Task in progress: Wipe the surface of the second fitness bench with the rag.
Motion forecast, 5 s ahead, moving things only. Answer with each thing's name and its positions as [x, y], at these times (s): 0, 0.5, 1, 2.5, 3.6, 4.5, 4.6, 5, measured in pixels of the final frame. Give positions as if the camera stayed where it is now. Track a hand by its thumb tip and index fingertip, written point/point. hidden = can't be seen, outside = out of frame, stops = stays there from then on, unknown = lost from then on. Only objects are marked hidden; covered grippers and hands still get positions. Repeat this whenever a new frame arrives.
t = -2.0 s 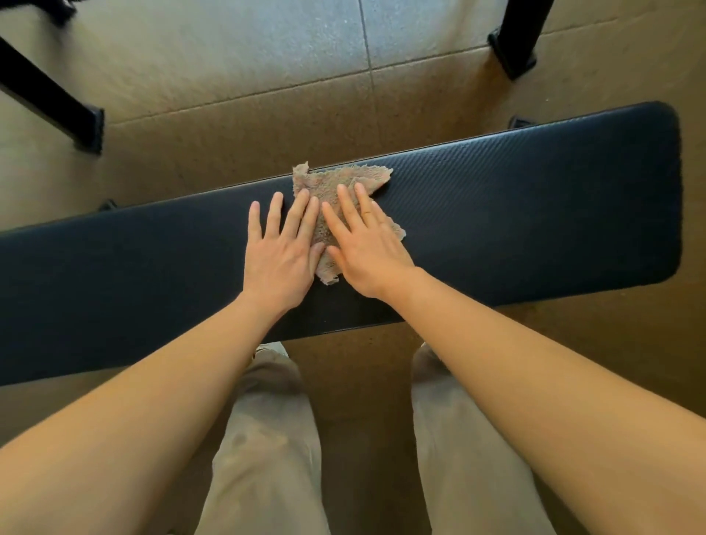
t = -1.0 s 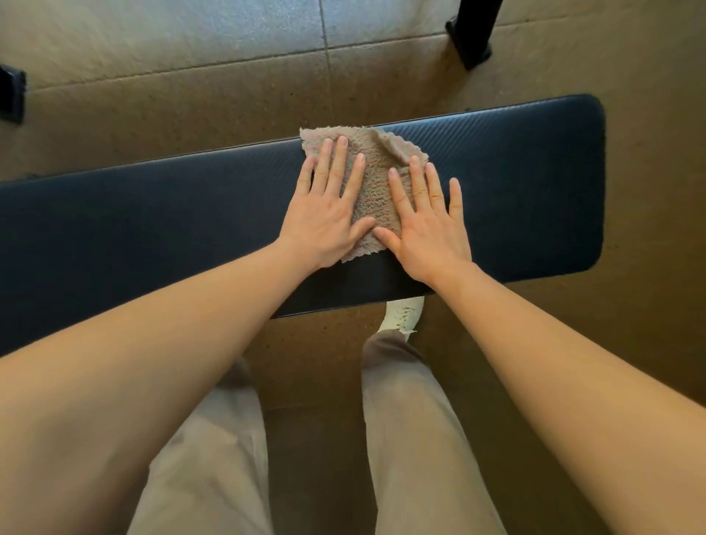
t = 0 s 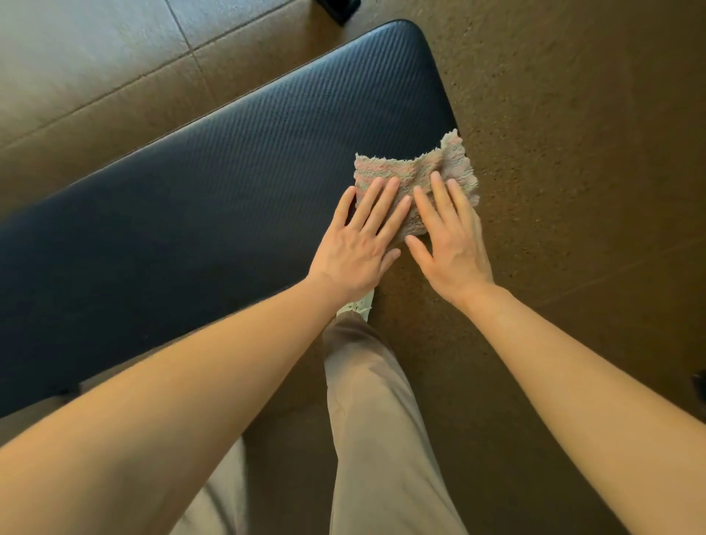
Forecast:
beige rag: [416, 188] [307, 226] [145, 296] [167, 287] [202, 279] [146, 307] [127, 325] [89, 330]
left hand: [403, 246]/[403, 192] [286, 281]/[275, 237] [138, 358]/[114, 320] [114, 391]/[103, 350] [148, 384]/[139, 337] [107, 382]/[99, 342] [87, 384]/[64, 339] [77, 372]/[68, 333]
right hand: [414, 234]/[424, 185] [308, 258]/[300, 213] [158, 333]/[130, 295] [173, 309]/[174, 269] [196, 304]/[207, 261] [139, 348]/[132, 307] [122, 368]/[110, 327] [103, 367]/[79, 318]

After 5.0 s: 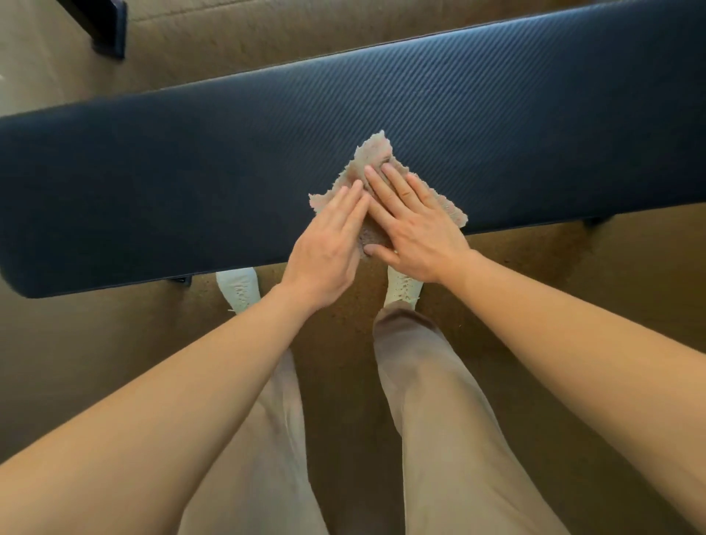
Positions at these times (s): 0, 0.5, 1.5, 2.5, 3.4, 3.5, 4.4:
beige rag: [378, 196] [330, 104] [18, 168] [254, 195] [293, 214] [260, 221] [35, 252]
left hand: [355, 236]/[362, 192] [303, 120]/[293, 61] outside [243, 204]/[238, 156] [278, 259]/[275, 213] [239, 263]/[235, 219] [13, 311]/[17, 281]
right hand: [367, 241]/[367, 181] [316, 116]/[341, 48] outside [256, 211]/[269, 164] [297, 258]/[304, 207] [274, 259]/[263, 208] [23, 290]/[3, 256]

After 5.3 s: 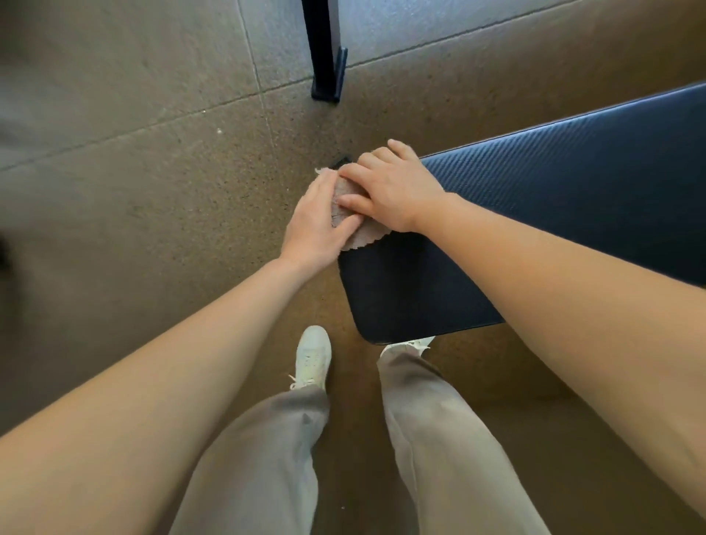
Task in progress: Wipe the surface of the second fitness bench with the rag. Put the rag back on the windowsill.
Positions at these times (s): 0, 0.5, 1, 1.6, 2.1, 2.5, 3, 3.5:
beige rag: [355, 212] [383, 190] [180, 124] hidden hidden hidden hidden hidden
left hand: [360, 216]/[341, 183] [379, 184]/[386, 172] [175, 133]/[183, 126] unknown
right hand: [342, 192]/[344, 170] [383, 162]/[386, 161] [199, 125]/[201, 148] unknown

